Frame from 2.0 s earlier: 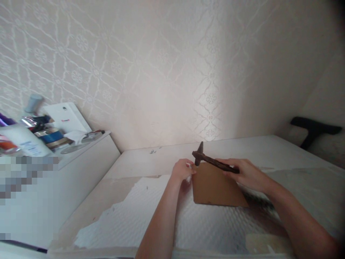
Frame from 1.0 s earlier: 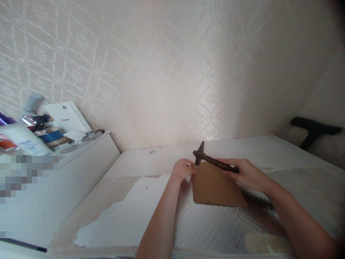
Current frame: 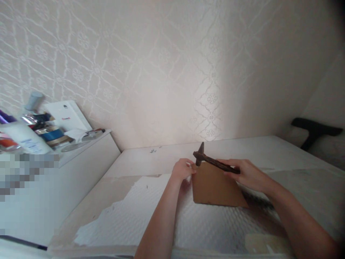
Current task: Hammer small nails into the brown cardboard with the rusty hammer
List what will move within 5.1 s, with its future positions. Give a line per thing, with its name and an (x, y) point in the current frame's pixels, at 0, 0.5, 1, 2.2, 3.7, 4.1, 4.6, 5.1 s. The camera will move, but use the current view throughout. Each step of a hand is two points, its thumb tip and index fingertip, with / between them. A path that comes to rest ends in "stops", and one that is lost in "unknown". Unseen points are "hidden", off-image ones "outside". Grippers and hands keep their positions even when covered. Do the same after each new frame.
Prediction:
rusty hammer: (217, 163) (216, 163) (217, 162) (216, 163) (228, 153) (227, 154) (220, 157) (216, 160)
left hand: (195, 173)/(193, 165) (195, 173)/(193, 165) (195, 173)/(193, 165) (195, 173)/(193, 165) (197, 163)/(193, 166) (197, 165)/(192, 165) (195, 164)/(193, 165) (192, 170)/(193, 166)
right hand: (225, 173)/(212, 163) (225, 173)/(211, 162) (225, 172)/(211, 161) (225, 173)/(211, 161) (233, 161)/(226, 150) (233, 163)/(225, 151) (228, 167)/(219, 156) (224, 171)/(212, 161)

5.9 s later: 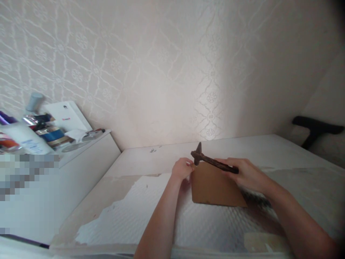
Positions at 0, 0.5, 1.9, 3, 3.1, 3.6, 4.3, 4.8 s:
rusty hammer: (215, 163) (222, 155) (231, 156) (236, 156) stops
small metal nail: hidden hidden hidden (160, 143) (170, 143) (194, 153) (200, 161) (199, 163)
left hand: (192, 170)/(193, 165) (192, 167)/(193, 165) (177, 155)/(176, 154) (160, 140)/(160, 143) (170, 141)/(169, 144) (194, 153)/(195, 149) (199, 162)/(200, 162) (197, 165)/(200, 164)
right hand: (224, 172)/(210, 162) (229, 163)/(220, 153) (231, 159)/(229, 153) (215, 165)/(213, 161) (215, 164)/(213, 161) (221, 162)/(218, 159) (221, 161)/(219, 159) (223, 161)/(221, 158)

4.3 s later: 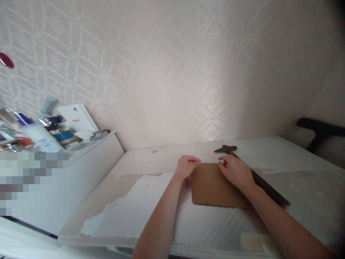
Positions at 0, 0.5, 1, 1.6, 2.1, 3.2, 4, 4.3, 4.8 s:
rusty hammer: (236, 157) (236, 157) (236, 157) (236, 157) (236, 157) (236, 159) (228, 166) (218, 165) (212, 166)
left hand: (199, 163)/(200, 162) (197, 166)/(200, 165) (197, 168)/(201, 167) (198, 170)/(202, 169) (199, 170)/(203, 169) (198, 170)/(203, 169) (198, 171)/(200, 160) stops
right hand: (222, 162)/(219, 160) (223, 162)/(221, 160) (224, 162)/(222, 160) (225, 162)/(223, 161) (220, 166)/(217, 165) (241, 164)/(243, 155) (238, 170)/(229, 163) (225, 169)/(217, 162) (221, 172)/(211, 163)

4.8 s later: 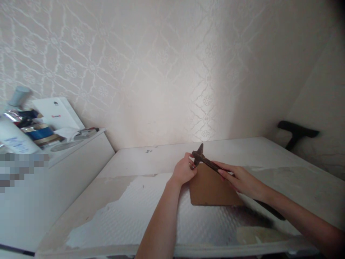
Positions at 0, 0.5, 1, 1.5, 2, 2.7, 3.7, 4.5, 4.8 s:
rusty hammer: (214, 166) (213, 167) (212, 167) (211, 166) (210, 167) (211, 168) (207, 172) (210, 170) (209, 168)
left hand: (194, 170)/(194, 159) (195, 170)/(194, 159) (195, 170)/(194, 160) (192, 169)/(191, 157) (188, 168)/(189, 160) (188, 168)/(188, 161) (188, 168)/(188, 161) (196, 176)/(191, 166) (196, 176)/(191, 166)
right hand: (218, 171)/(207, 163) (217, 171)/(207, 163) (217, 171)/(207, 164) (216, 170)/(207, 162) (216, 172)/(205, 163) (217, 172)/(205, 164) (216, 178)/(205, 167) (220, 177)/(207, 166) (218, 174)/(206, 164)

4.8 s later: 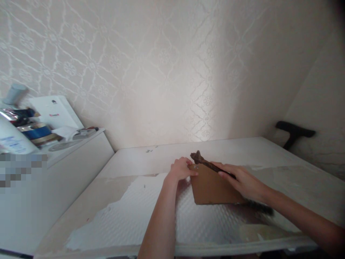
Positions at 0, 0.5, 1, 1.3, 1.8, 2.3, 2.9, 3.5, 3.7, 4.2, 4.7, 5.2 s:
left hand: (197, 175)/(192, 165) (197, 175)/(192, 165) (198, 175)/(192, 165) (197, 175)/(192, 165) (197, 175)/(192, 165) (198, 172)/(192, 165) (195, 168)/(196, 163) (195, 168)/(197, 161) stops

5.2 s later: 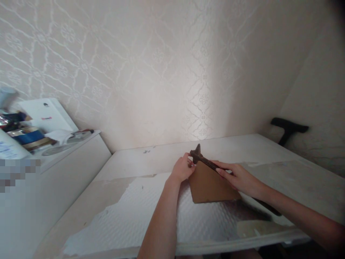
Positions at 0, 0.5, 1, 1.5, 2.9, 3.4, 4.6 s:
right hand: (215, 168)/(204, 162) (216, 170)/(207, 162) (216, 169)/(206, 162) (215, 169)/(204, 162) (214, 168)/(206, 162) (214, 168)/(205, 162) (208, 168)/(200, 161)

